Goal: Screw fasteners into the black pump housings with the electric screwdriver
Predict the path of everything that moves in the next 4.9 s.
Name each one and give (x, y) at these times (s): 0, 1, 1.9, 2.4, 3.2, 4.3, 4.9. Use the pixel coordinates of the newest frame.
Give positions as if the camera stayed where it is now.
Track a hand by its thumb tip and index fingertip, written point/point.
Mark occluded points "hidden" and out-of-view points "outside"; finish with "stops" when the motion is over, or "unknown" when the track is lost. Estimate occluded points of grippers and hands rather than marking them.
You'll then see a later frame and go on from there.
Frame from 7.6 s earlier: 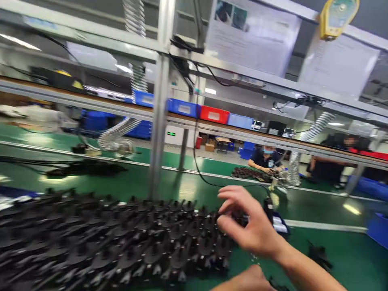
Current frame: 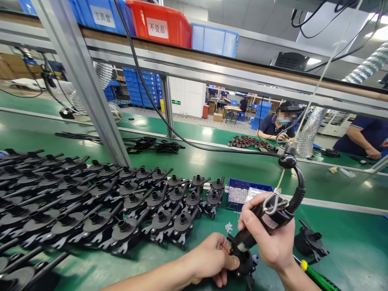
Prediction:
black electric screwdriver: (264, 223) (256, 223) (253, 221) (265, 227) (253, 224) (270, 210) (268, 212)
black pump housing: (242, 264) (243, 262) (243, 262) (234, 253) hidden (241, 243) (241, 238)
left hand: (247, 269)/(230, 257) (244, 268)/(231, 254) (239, 266)/(231, 253) (243, 271)/(240, 219) unknown
right hand: (247, 209)/(252, 208) (236, 212)/(243, 209) (236, 209)/(241, 206) (253, 215)/(259, 210) (227, 223)/(232, 222) (255, 202)/(259, 200) (248, 206)/(254, 205)

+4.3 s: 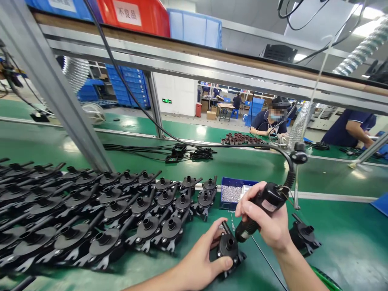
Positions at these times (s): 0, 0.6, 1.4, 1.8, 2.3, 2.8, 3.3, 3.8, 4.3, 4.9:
black electric screwdriver: (261, 210) (258, 212) (268, 214) (266, 225) (260, 225) (269, 216) (246, 215) (247, 217) (249, 218) (248, 212)
black pump housing: (229, 250) (228, 250) (228, 248) (227, 246) (227, 247) (234, 260) (234, 259) (236, 262) (234, 259) (236, 259)
left hand: (234, 264)/(227, 220) (235, 264)/(228, 220) (234, 263)/(226, 219) (234, 261)/(226, 218) (235, 259)/(225, 219) (244, 286)/(233, 229) (243, 289)/(235, 229) (246, 289)/(236, 225) (248, 287)/(232, 230) (245, 287)/(233, 229)
right hand: (245, 202)/(249, 200) (238, 207)/(244, 205) (250, 204)/(255, 204) (247, 233)/(251, 222) (239, 229)/(247, 225) (250, 206)/(256, 203) (231, 220)/(237, 211) (229, 207)/(234, 202) (232, 207)/(240, 206) (231, 198)/(236, 198)

